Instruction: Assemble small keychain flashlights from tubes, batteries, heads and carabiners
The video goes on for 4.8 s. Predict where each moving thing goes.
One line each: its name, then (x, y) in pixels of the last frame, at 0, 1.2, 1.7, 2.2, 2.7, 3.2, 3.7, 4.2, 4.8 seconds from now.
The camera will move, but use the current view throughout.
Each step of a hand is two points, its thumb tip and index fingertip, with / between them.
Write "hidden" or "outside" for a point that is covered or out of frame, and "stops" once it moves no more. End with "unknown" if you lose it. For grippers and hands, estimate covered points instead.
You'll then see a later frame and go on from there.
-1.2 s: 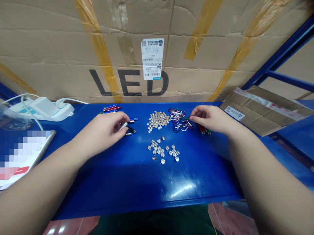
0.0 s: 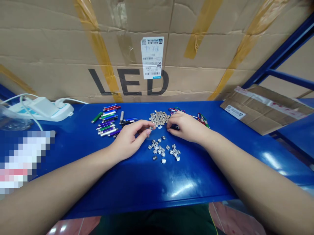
button battery: (167, 126) (155, 135) (156, 135) (157, 134) (154, 136) hidden hidden hidden hidden
button battery: hidden hidden hidden hidden hidden hidden (164, 127) (162, 126) (154, 133)
left hand: (151, 130)/(154, 126) (155, 137)/(155, 132) (155, 138)/(156, 133) (156, 139)/(157, 134) (155, 138)/(156, 133) (150, 134)/(156, 129) (151, 134)/(155, 129) (152, 135)/(154, 129) (154, 137)/(154, 129)
right hand: (169, 129)/(168, 131) (156, 137)/(160, 133) (156, 137)/(161, 132) (157, 135)/(161, 131) (167, 123)/(167, 124) (167, 126)/(165, 126) (166, 128)/(166, 130) (165, 128)/(165, 130) (157, 134)/(157, 138)

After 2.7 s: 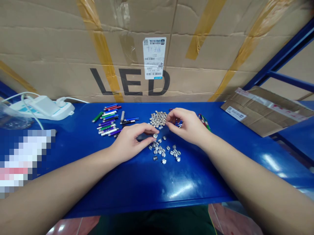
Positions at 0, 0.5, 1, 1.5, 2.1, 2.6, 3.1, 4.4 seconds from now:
button battery: hidden hidden (164, 127) (163, 127) (155, 133) (155, 133) (152, 132) (152, 132)
left hand: (156, 138)/(157, 133) (151, 134)/(157, 129) (151, 134)/(156, 129) (153, 135)/(155, 129) (155, 137)/(155, 129) (154, 137)/(156, 129) (153, 136)/(153, 126) (152, 135)/(153, 128)
right hand: (168, 124)/(168, 124) (168, 126)/(165, 126) (167, 128)/(167, 131) (166, 128)/(166, 131) (158, 134)/(158, 138) (159, 136)/(157, 137) (167, 127)/(164, 127) (166, 129)/(163, 129)

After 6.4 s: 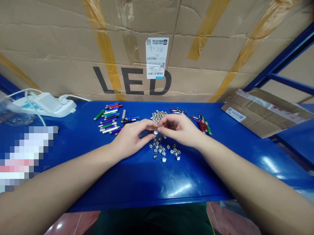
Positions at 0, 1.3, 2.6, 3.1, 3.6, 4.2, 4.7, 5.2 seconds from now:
silver flashlight head: hidden hidden (165, 138) (159, 131) (157, 130) (160, 134) (160, 130) (159, 133)
right hand: (158, 129)/(160, 129) (157, 130)/(157, 133) (165, 139)/(164, 139) (159, 133)/(162, 130) (160, 131)/(157, 130) (155, 132)/(162, 135) (159, 133)/(159, 130) (156, 133)/(162, 140)

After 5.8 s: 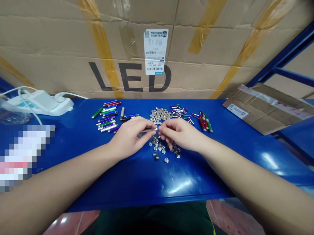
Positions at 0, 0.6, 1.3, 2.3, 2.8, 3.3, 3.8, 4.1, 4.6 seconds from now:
silver flashlight head: (157, 157) (153, 168) (160, 129) (157, 130) (159, 131) stops
left hand: (154, 131)/(155, 130) (149, 128)/(151, 126) (154, 134)/(154, 129) (157, 131)/(156, 130) (155, 133)/(156, 132) (154, 132)/(156, 131) (156, 133)/(156, 132) (155, 134)/(156, 132) (155, 135)/(154, 137)
right hand: (156, 128)/(162, 136) (153, 174)/(148, 172) (160, 133)/(158, 128) (157, 132)/(157, 130) (158, 131)/(162, 128) (154, 130)/(159, 136) (157, 132)/(160, 139) (156, 129)/(159, 141) (159, 132)/(166, 141)

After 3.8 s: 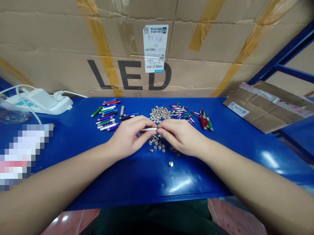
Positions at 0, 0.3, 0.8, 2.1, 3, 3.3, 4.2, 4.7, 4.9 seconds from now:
silver flashlight tube: (150, 129) (150, 130) (151, 131) (144, 118) (154, 127) (155, 127) (152, 126) (149, 124) (155, 123)
silver flashlight head: (158, 129) (157, 130) (159, 131) (145, 128) hidden hidden hidden hidden hidden
left hand: (156, 131)/(156, 130) (155, 132)/(156, 130) (155, 134)/(154, 136) (150, 123)/(150, 114) (157, 133)/(160, 128) (157, 133)/(160, 129) (156, 129)/(155, 120) (152, 126)/(140, 122) (153, 124)/(145, 120)
right hand: (157, 131)/(160, 137) (156, 127)/(159, 139) (159, 130)/(166, 139) (187, 125)/(186, 127) (162, 122)/(161, 114) (162, 122)/(160, 115) (161, 121)/(166, 116) stops

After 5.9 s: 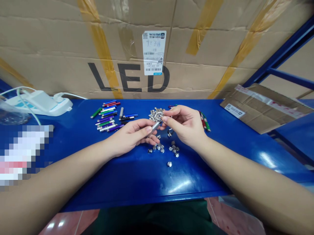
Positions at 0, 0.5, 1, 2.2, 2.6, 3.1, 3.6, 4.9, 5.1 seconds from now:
silver flashlight tube: (155, 126) (150, 124) (205, 105) (199, 120) (207, 119) stops
silver carabiner: (162, 116) (167, 120) (217, 91) (193, 112) (202, 110) stops
black carabiner: (170, 131) (170, 131) (170, 131) (170, 131) (170, 131) (174, 130) (187, 129) hidden hidden
black flashlight tube: hidden hidden hidden hidden hidden (125, 131) (125, 130) (138, 123) (141, 123)
left hand: (157, 128)/(159, 128) (151, 125)/(154, 123) (149, 131)/(152, 128) (150, 135)/(152, 134) (148, 134)/(150, 133) (126, 116)/(128, 117) (124, 133)/(126, 131) (139, 126)/(143, 124) (142, 127)/(145, 123)
right hand: (161, 118)/(166, 116) (166, 121)/(165, 118) (209, 89)/(217, 91) (199, 120)/(200, 118) (205, 115)/(208, 114) (179, 131)/(177, 132) (190, 132)/(194, 133) (168, 124)/(164, 124) (163, 124)/(159, 122)

